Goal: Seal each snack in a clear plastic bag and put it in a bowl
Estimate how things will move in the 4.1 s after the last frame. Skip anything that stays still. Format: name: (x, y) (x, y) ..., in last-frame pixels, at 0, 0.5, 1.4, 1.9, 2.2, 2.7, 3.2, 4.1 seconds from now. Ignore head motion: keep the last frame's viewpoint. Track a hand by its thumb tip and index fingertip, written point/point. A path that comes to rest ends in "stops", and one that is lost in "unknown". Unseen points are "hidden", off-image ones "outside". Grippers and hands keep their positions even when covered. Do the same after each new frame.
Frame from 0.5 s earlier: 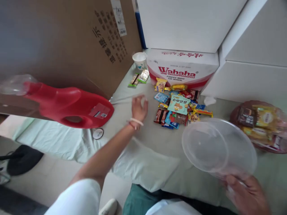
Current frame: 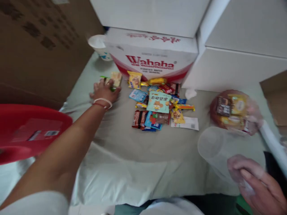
clear plastic tub: hidden outside (198, 165) stops
white paper cup: (100, 47) (100, 47) (100, 47) (103, 55) (104, 60) (140, 159) (150, 170) (145, 159)
clear plastic wrap sheet: hidden outside (249, 140) hidden hidden hidden hidden hidden
green-edged wafer packet: (104, 81) (134, 111) (130, 111) stops
green-edged wafer packet: (116, 80) (139, 96) stops
left hand: (122, 86)/(114, 81) (143, 121)/(134, 104) (107, 132)/(106, 129) unknown

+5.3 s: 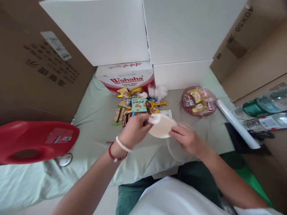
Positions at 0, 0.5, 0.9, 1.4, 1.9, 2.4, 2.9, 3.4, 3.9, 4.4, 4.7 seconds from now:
clear plastic tub: (182, 146) (182, 146) (182, 146) (191, 125) (191, 128) stops
white paper cup: (162, 127) (236, 74) hidden hidden hidden hidden hidden hidden hidden hidden hidden
clear plastic wrap sheet: hidden hidden hidden hidden (174, 148) (153, 153) (153, 147) (148, 153) (153, 151) (139, 151) (137, 150)
small wad of plastic wrap: (153, 119) (144, 94) stops
left hand: (152, 122)/(152, 124) (148, 127)/(143, 121) (137, 156)/(138, 156) (137, 159)/(141, 157) (134, 167)/(138, 163) (148, 153)/(147, 148) (143, 149)/(143, 152) (142, 161)/(139, 154) (154, 162)/(151, 151) (137, 151)/(134, 151) (136, 154)/(132, 149)
right hand: (176, 135)/(168, 136) (242, 81)/(241, 78) (213, 107)/(212, 100) (195, 141)/(192, 138) (173, 150)/(173, 140) (152, 153)/(149, 145) (159, 148)/(160, 139) (157, 146)/(158, 145) (155, 152)/(155, 140) (158, 130)/(159, 132) (140, 147)/(146, 140)

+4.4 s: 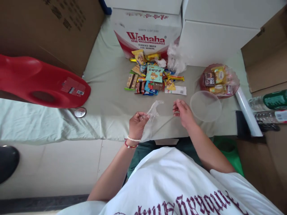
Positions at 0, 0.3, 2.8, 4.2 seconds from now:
clear plastic wrap sheet: (152, 116) (150, 115) (154, 114) (160, 116)
left hand: (151, 116)/(146, 116) (150, 118)/(145, 114) (136, 106)/(137, 110) (152, 122)/(143, 106)
right hand: (175, 100)/(173, 104) (155, 113)/(158, 109) (165, 106)/(167, 109) (180, 116)/(177, 107)

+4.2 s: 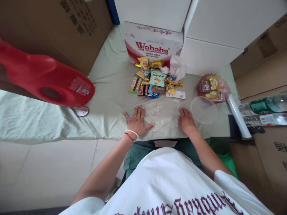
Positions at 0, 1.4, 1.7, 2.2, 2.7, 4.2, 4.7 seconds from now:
light blue snack packet: (153, 90) (153, 90) (151, 90) (163, 82) (139, 91) (157, 110) (157, 115)
left hand: (154, 123)/(145, 109) (153, 119)/(146, 108) (153, 119)/(147, 108) (153, 119)/(147, 108) (153, 119)/(147, 108) (151, 118)/(146, 108) (150, 117)/(145, 108)
right hand: (179, 118)/(177, 110) (158, 90)/(156, 91) (154, 93)/(152, 90) (166, 78)/(165, 79) (139, 89)/(145, 90) (161, 114)/(154, 105) (159, 120)/(154, 109)

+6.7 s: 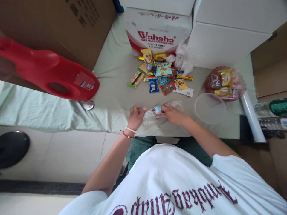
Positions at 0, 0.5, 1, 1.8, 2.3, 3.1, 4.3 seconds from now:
clear plastic tub: (210, 109) (210, 109) (210, 109) (210, 109) (210, 109) (216, 109) (213, 116)
red bowl of wrapped snacks: (225, 84) (225, 84) (225, 84) (225, 84) (225, 84) (225, 84) (254, 53)
clear plastic wrap sheet: (157, 113) (162, 107) (151, 108) (155, 104) (227, 88) (233, 90) hidden
light blue snack packet: (158, 111) (162, 107) (151, 108) (155, 104) (227, 88) (233, 90) hidden
left hand: (144, 112)/(143, 114) (161, 109)/(165, 109) (160, 118)/(163, 113) (140, 124)/(142, 122) (139, 124)/(141, 123) stops
right hand: (163, 115)/(156, 117) (166, 116)/(159, 113) (156, 106)/(156, 104) (157, 110)/(154, 107) (235, 82)/(232, 82) (224, 101)/(223, 102) (251, 57)/(248, 55)

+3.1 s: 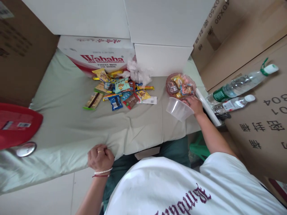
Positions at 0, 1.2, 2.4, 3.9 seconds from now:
clear plastic tub: (179, 109) (168, 80) stops
red bowl of wrapped snacks: (181, 87) (191, 60) stops
left hand: (107, 149)/(107, 147) (106, 152)/(106, 149) (107, 149)/(108, 148) (130, 124)/(129, 127)
right hand: (183, 100)/(184, 101) (190, 63)/(189, 62) (146, 69)/(148, 65) (152, 129)/(150, 129)

